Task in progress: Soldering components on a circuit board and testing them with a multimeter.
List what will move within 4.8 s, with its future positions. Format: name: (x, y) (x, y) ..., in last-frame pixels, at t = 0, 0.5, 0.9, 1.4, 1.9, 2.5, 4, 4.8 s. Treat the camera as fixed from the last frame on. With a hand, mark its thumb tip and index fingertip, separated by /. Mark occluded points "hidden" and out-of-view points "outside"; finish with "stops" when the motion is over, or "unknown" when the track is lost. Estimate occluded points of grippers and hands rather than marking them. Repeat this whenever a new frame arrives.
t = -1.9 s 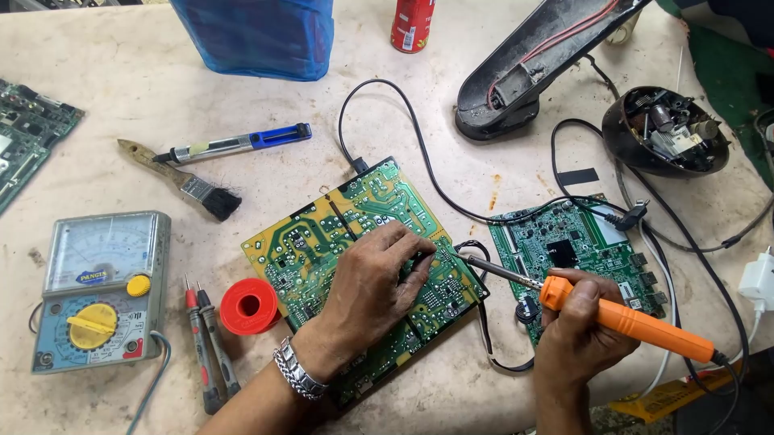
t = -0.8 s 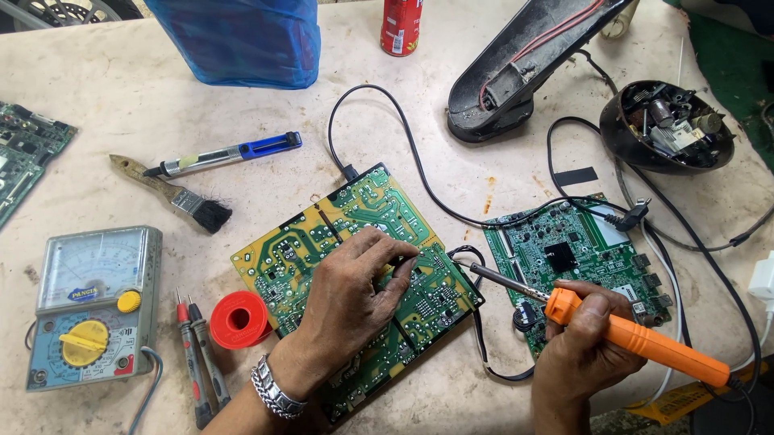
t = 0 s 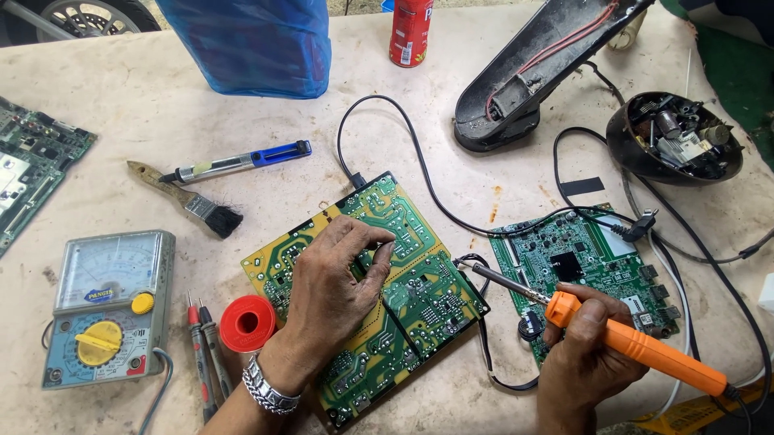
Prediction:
orange soldering iron: (596, 325) (583, 322) (579, 322) (578, 321) (583, 326) (579, 322) (578, 323) (588, 329)
thin solder wire: (402, 238) (435, 257) stops
left hand: (390, 247)/(391, 239) (426, 266)/(423, 258) stops
right hand: (593, 303)/(564, 293) (573, 300)/(551, 289) (573, 300)/(549, 291) (571, 300)/(548, 288) (575, 304)/(552, 292) (572, 299)/(548, 289) (570, 300)/(547, 291) (589, 307)/(563, 295)

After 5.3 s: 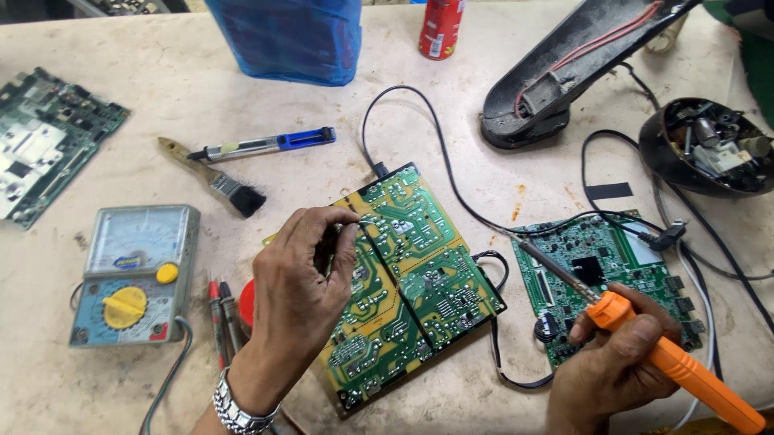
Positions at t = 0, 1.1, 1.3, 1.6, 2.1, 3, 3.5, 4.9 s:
orange soldering iron: (633, 331) (597, 365) (518, 385) (512, 360) (504, 358) (500, 356) (498, 357) (491, 351)
green and yellow circuit board: (382, 284) (362, 250) stops
thin solder wire: (366, 221) (298, 359) (328, 330) (337, 349) (329, 327) (334, 329) stops
left hand: (351, 230)/(354, 217) (300, 371)/(283, 353) (321, 331)/(311, 324) (336, 365)/(328, 347) (321, 329)/(312, 328) (323, 331)/(316, 333) (315, 333)/(310, 335) (319, 334)/(312, 342)
right hand: (648, 318)/(615, 295) (611, 355)/(583, 328) (518, 368)/(500, 337) (512, 339)/(491, 324) (497, 344)/(473, 328) (492, 343)/(467, 332) (491, 341)/(467, 332) (484, 336)/(458, 330)

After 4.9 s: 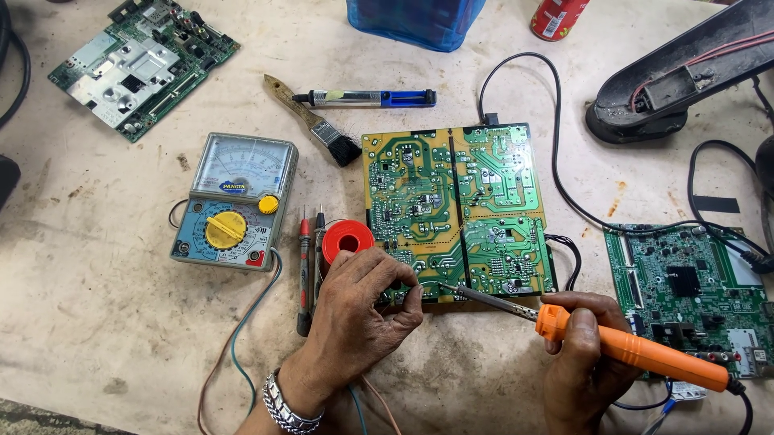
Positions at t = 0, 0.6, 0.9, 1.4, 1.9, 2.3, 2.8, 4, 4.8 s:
orange soldering iron: (585, 334) (604, 333) (596, 331) (588, 329) (586, 330) (593, 329) (591, 329) (601, 331) (593, 329)
left hand: (414, 284)/(412, 288) (415, 284)/(412, 289) (418, 286)/(414, 292) (418, 284)/(415, 287) (417, 284)/(415, 288) (419, 289)/(415, 292) (421, 290)/(416, 294) (426, 276)/(422, 274) (429, 282)/(422, 281)
right hand: (580, 317)/(548, 307) (603, 318)/(569, 306) (590, 313)/(561, 307) (582, 308)/(552, 305) (582, 311)/(551, 308) (589, 311)/(557, 308) (584, 310)/(555, 308) (596, 311)/(566, 305) (588, 309)/(560, 304)

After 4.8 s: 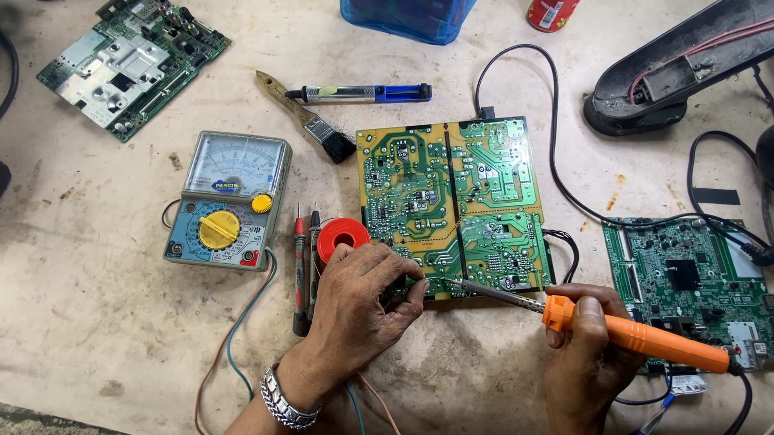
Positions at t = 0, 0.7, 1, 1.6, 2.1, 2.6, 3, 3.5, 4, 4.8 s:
orange soldering iron: (590, 324) (586, 325) (587, 346) (564, 338) (566, 341) (570, 341) (569, 342) (566, 343) (566, 343) (553, 355)
thin solder wire: (434, 278) (423, 223) (432, 222) (430, 249) (432, 252) stops
left hand: (423, 279)/(417, 279) (408, 227)/(406, 222) (420, 227)/(420, 220) (421, 251)/(418, 246) (422, 255)/(420, 249) stops
right hand: (585, 304)/(557, 299) (582, 305)/(552, 302) (593, 325)/(560, 310) (573, 314)/(542, 300) (574, 315)/(542, 305) (571, 318)/(542, 309) (568, 319)/(538, 311) (568, 318)/(539, 315) (566, 324)/(539, 309) (563, 337)/(538, 315)

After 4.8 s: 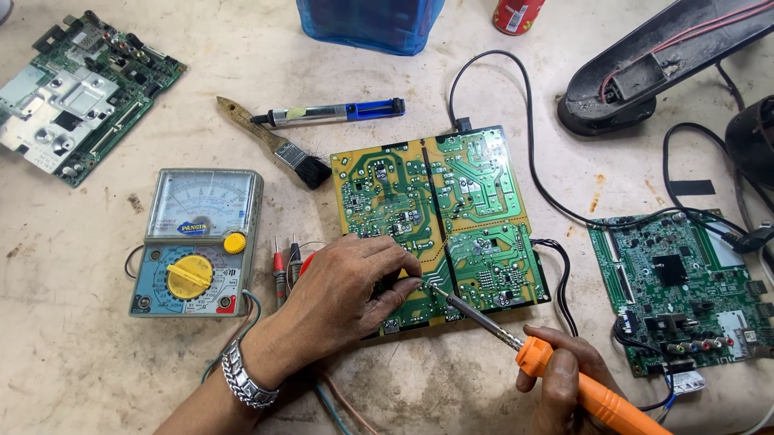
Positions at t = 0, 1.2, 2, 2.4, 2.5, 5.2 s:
orange soldering iron: (556, 371) (564, 369) (548, 374) (546, 376) (547, 375) (691, 397)
thin solder wire: (427, 282) (426, 281) (428, 282) (427, 282) (426, 282) (514, 304)
left hand: (416, 283)/(413, 277) (416, 283)/(413, 277) (417, 283)/(416, 276) (417, 283)/(415, 274) (417, 282)/(414, 273) (499, 316)/(500, 305)
right hand: (564, 352)/(536, 329) (569, 355)/(541, 332) (557, 363)/(535, 332) (557, 366)/(534, 333) (556, 363)/(535, 331) (707, 394)/(656, 362)

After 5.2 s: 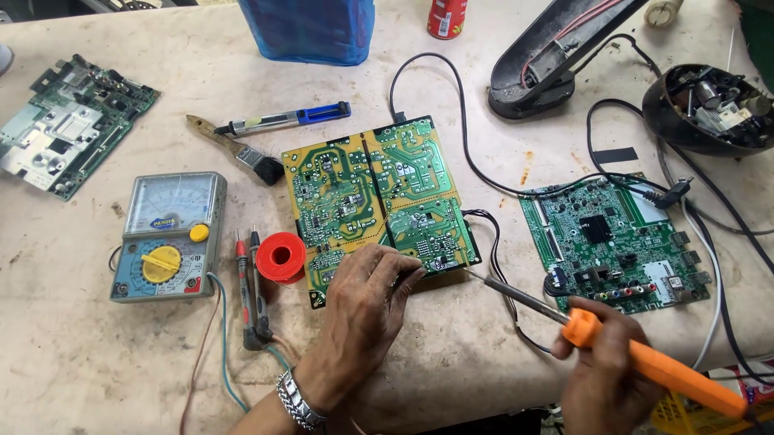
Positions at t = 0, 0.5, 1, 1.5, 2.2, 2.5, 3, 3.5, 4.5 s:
orange soldering iron: (610, 341) (572, 332) (570, 332) (559, 328) stops
thin solder wire: (432, 265) (428, 268) (395, 241) (427, 263) stops
left hand: (421, 276)/(418, 265) (418, 272)/(414, 261) (391, 252)/(385, 239) (420, 273)/(417, 259) stops
right hand: (618, 334)/(583, 315) (575, 313)/(547, 300) (575, 316)/(546, 302) (562, 308)/(534, 299) (550, 304)/(525, 297) (549, 306)/(523, 297) (549, 306)/(524, 297) (557, 307)/(532, 298) (552, 309)/(526, 300)

